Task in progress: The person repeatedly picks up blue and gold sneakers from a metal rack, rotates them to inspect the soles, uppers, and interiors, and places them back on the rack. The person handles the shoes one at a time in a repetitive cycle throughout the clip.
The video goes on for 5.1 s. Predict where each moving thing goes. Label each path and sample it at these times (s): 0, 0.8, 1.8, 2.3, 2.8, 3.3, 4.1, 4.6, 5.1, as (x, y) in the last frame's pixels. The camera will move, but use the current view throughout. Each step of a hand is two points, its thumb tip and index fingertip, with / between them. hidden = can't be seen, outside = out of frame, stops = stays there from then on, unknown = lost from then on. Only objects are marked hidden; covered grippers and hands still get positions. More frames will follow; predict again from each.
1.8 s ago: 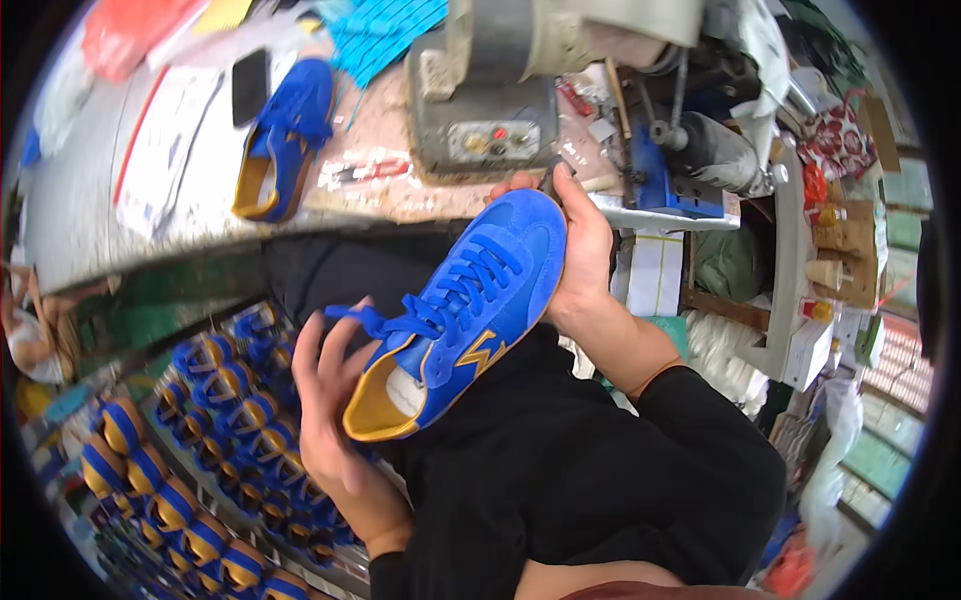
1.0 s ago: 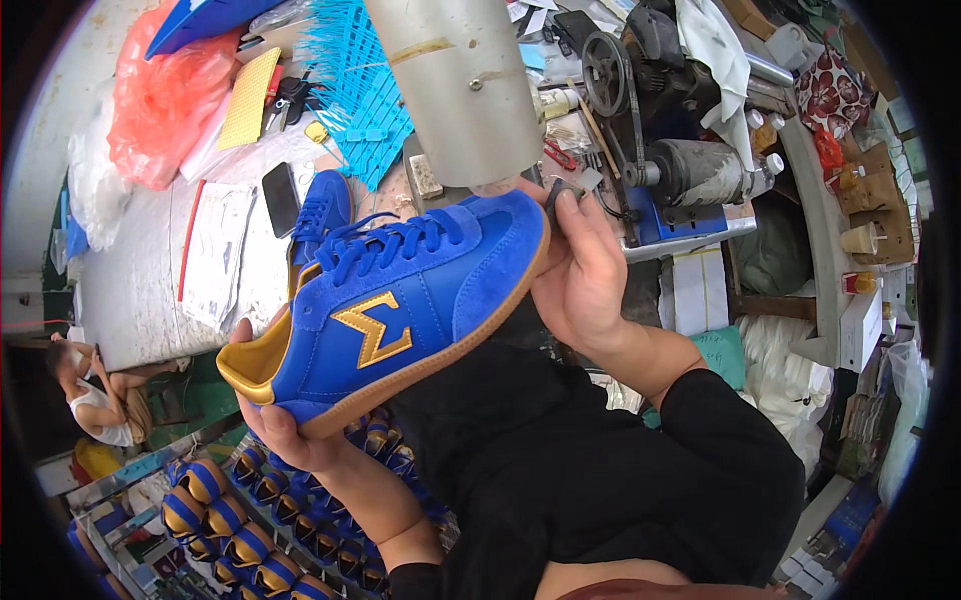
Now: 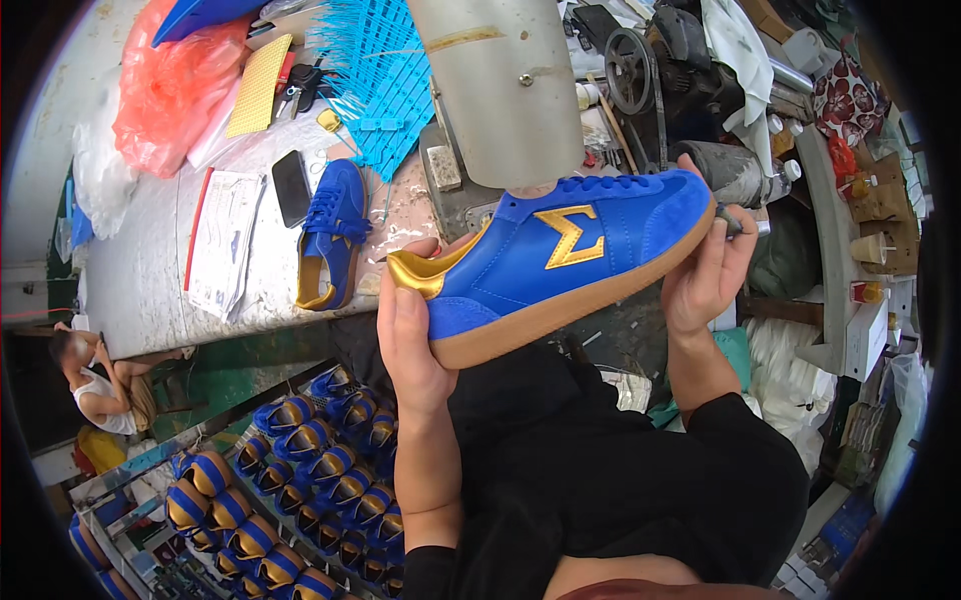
blue and gold sneaker: (556, 258) (593, 218) (541, 278) (545, 285) (524, 333) (488, 375) (492, 376) (491, 390) (461, 407)
small dark gray tool: (730, 222) (753, 218) (732, 251) (733, 264) (640, 236) (512, 280) (520, 271) (518, 274) (495, 284)
left hand: (388, 287)/(427, 237) (418, 212)/(480, 194) (346, 271)/(405, 237) (378, 319)/(381, 233) (470, 411)/(433, 342) (514, 467)/(519, 435) (457, 398)/(459, 393) (481, 449)/(434, 408) (450, 456)/(379, 431)
right hand: (718, 219)/(722, 205) (742, 214)/(749, 200) (719, 253)/(728, 237) (723, 263)/(722, 243) (638, 238)/(616, 238) (510, 284)/(503, 284) (518, 272)/(510, 276) (529, 265)/(498, 296) (503, 272)/(480, 301)

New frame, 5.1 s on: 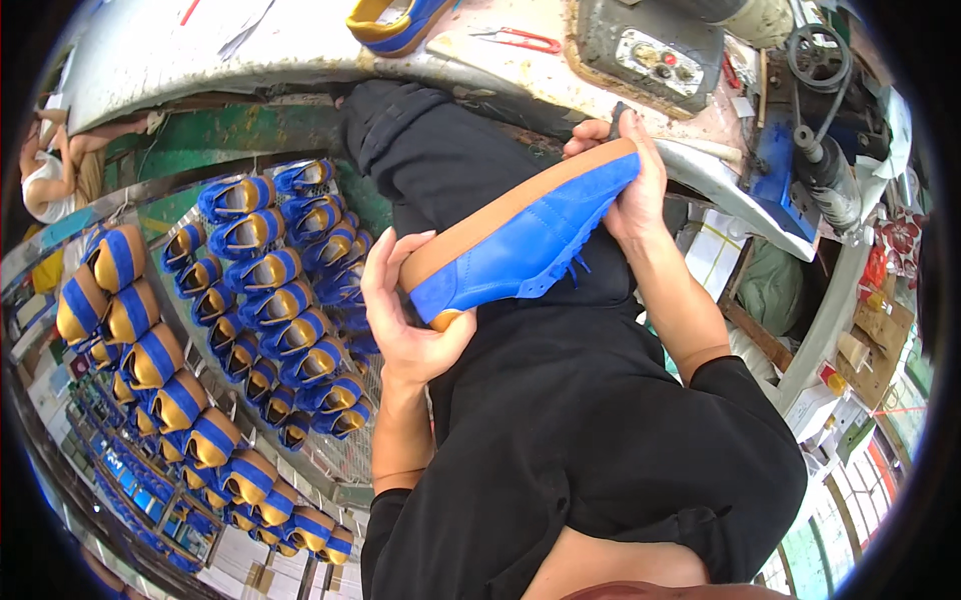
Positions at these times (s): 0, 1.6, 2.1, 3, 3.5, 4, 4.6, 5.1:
blue and gold sneaker: (522, 235) (388, 344) (387, 341) hidden hidden hidden hidden hidden
blue and gold sneaker: (399, 22) (399, 22) (399, 22) (394, 11) (563, 186) (646, 141) (649, 136) (653, 129)
small dark gray tool: (620, 115) hidden hidden (579, 174) hidden hidden hidden hidden
left hand: (467, 299)/(388, 230) (379, 356)/(379, 347) (402, 347)/(408, 335) (327, 66)/(347, 48) (485, 270)/(448, 192) (702, 94)/(653, 61) (632, 10)/(658, 31) outside/(664, 1)
right hand: (639, 110)/(589, 124) (533, 127)/(526, 131) (518, 127)/(516, 130) (565, 173)/(551, 156) (727, 163)/(713, 102) (832, 170)/(815, 139) (856, 194)/(833, 154) (861, 208)/(836, 172)

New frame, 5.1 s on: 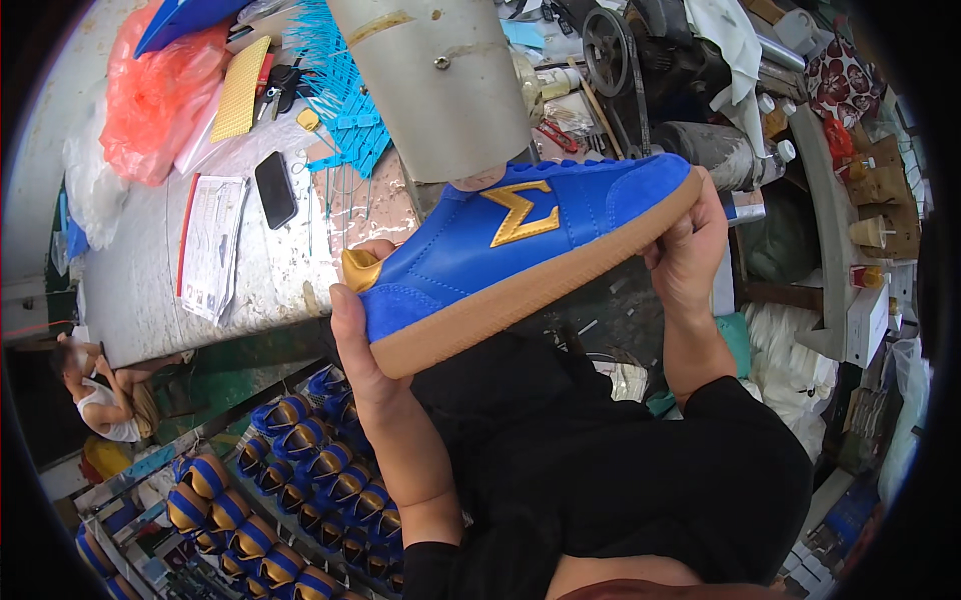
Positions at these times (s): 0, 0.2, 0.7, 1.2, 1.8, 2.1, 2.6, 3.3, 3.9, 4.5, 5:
blue and gold sneaker: (518, 258) (516, 276) (542, 272) (553, 199) (376, 362) (365, 392) (394, 367) (417, 394) (424, 414) (406, 381) (389, 380)
left hand: (313, 299)/(386, 246) (318, 330)/(386, 266) (372, 290)/(424, 242) (382, 186)/(439, 162) (353, 424)/(316, 340) (366, 456)/(295, 386) (415, 436)/(369, 363) (479, 467)/(479, 444) (424, 404)/(430, 404) (424, 436)/(374, 388) (423, 418)/(342, 392)
right hand: (678, 215)/(663, 179) (671, 250)/(670, 187) (699, 245)/(700, 189) (720, 209)/(705, 170) (561, 277)/(530, 203) (558, 284)/(517, 201) (524, 230)/(511, 194) (483, 309)/(476, 280) (486, 298)/(480, 293) (518, 271)/(497, 239) (534, 252)/(500, 221)

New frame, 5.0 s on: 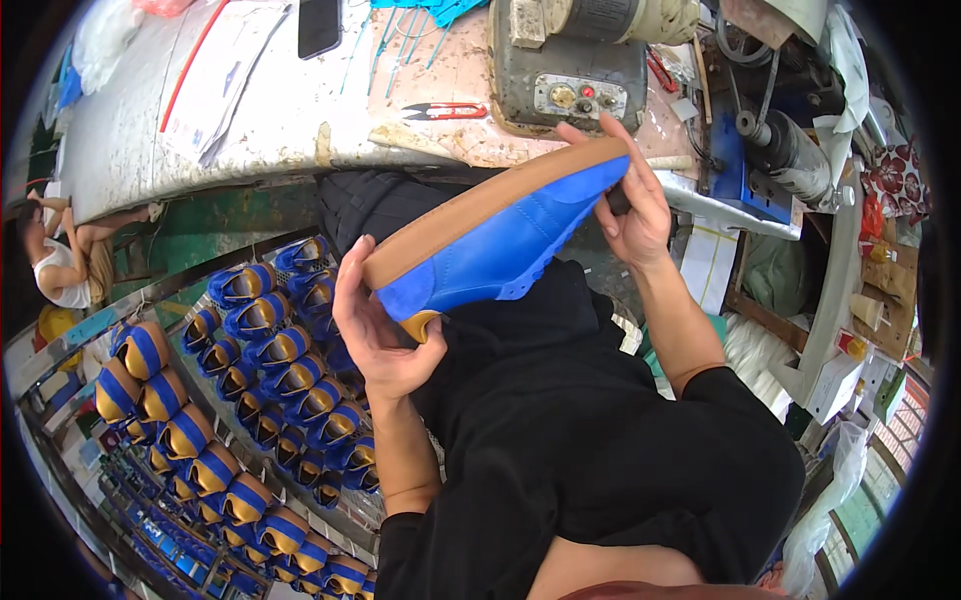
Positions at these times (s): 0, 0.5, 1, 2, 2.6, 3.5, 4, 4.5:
blue and gold sneaker: (495, 232) (617, 186) (651, 150) (637, 124) (624, 120) (500, 214) (450, 250) (388, 319)
small dark gray tool: (617, 198) (760, 209) (793, 209) hidden hidden (697, 239) (577, 214) (436, 226)
left hand: (442, 314)/(351, 257) (569, 264)/(458, 96) (629, 160)/outside (545, 53)/outside (499, 21)/outside (363, 266)/(305, 172) (364, 328)/(339, 275) (392, 369)/(400, 354)
right hand: (634, 159)/(600, 115) (793, 184)/(770, 141) (820, 194)/(806, 157) (826, 200)/(812, 147) (812, 196)/(802, 146) (649, 257)/(664, 169) (533, 200)/(517, 170) (398, 234)/(390, 219)

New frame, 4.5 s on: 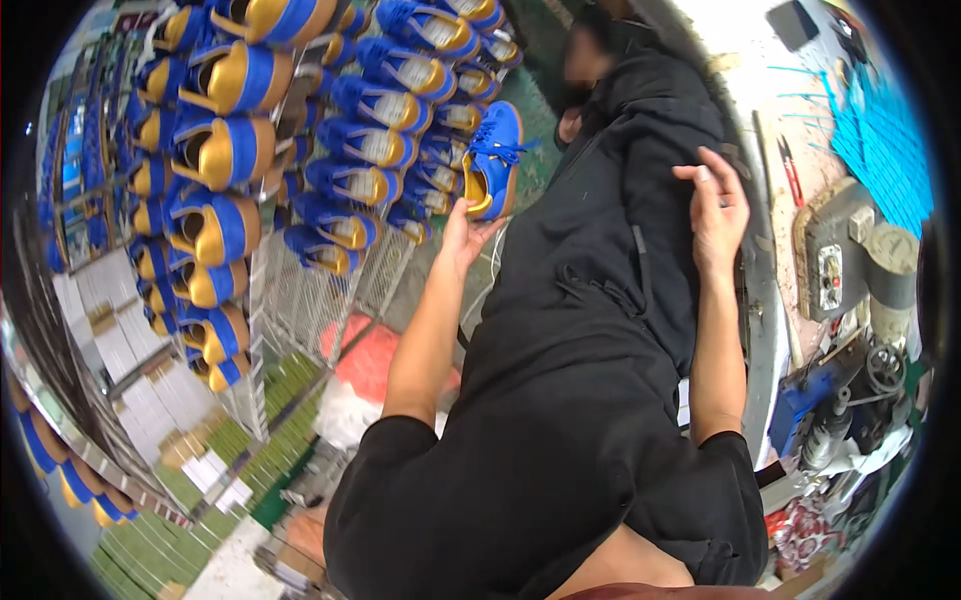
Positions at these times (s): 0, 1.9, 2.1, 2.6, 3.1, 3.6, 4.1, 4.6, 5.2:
blue and gold sneaker: (491, 160) (421, 211) (421, 211) (421, 211) (421, 211) (421, 211) hidden hidden hidden
wire mesh shoe rack: (293, 180) (293, 180) (293, 180) (293, 180) (293, 180) (293, 180) (234, 75) (183, 124) (154, 183)
left hand: (473, 200)/(485, 197) (420, 263)/(430, 258) (444, 268)/(450, 264) (465, 245)/(470, 242) (455, 214)/(458, 211) (125, 332)/(120, 289) (82, 373)/(74, 336) (82, 298)/(96, 255) (214, 545)/(222, 541)
right hand: (702, 167)/(700, 150) (683, 146)/(685, 140) (684, 147)/(686, 141) (698, 152)/(694, 146) (793, 89)/(820, 73) outside unknown

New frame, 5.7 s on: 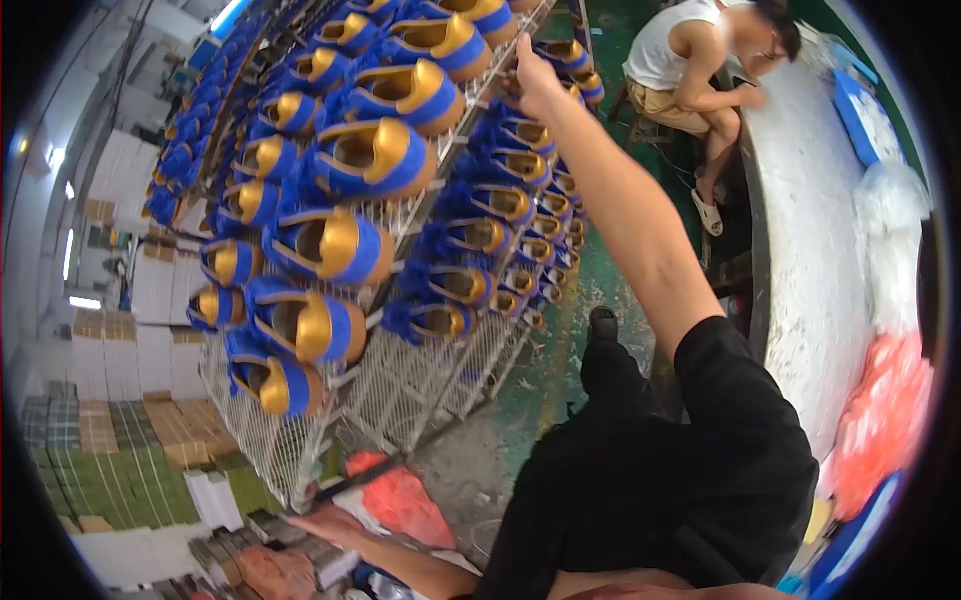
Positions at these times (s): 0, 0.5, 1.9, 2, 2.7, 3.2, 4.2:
wire mesh shoe rack: (398, 232) (382, 236) (374, 106) (373, 103) (304, 172) stops
metal shoe rack with cardboard-lined shelves: (210, 127) (210, 127) (239, 198) (234, 198) (225, 259) (247, 265) (267, 298)
left hand: (286, 515)/(286, 485) (309, 450)/(318, 416) (197, 262)/(207, 250) (196, 260)/(207, 249) (227, 277)/(233, 261) (188, 297)/(200, 285) (204, 316)/(214, 302)
right hand: (527, 40)/(510, 49) (387, 416)/(379, 357) (513, 82)/(516, 85) (515, 81)/(518, 84) (398, 194)/(406, 186) (263, 254)/(268, 248) (307, 267)/(319, 255)

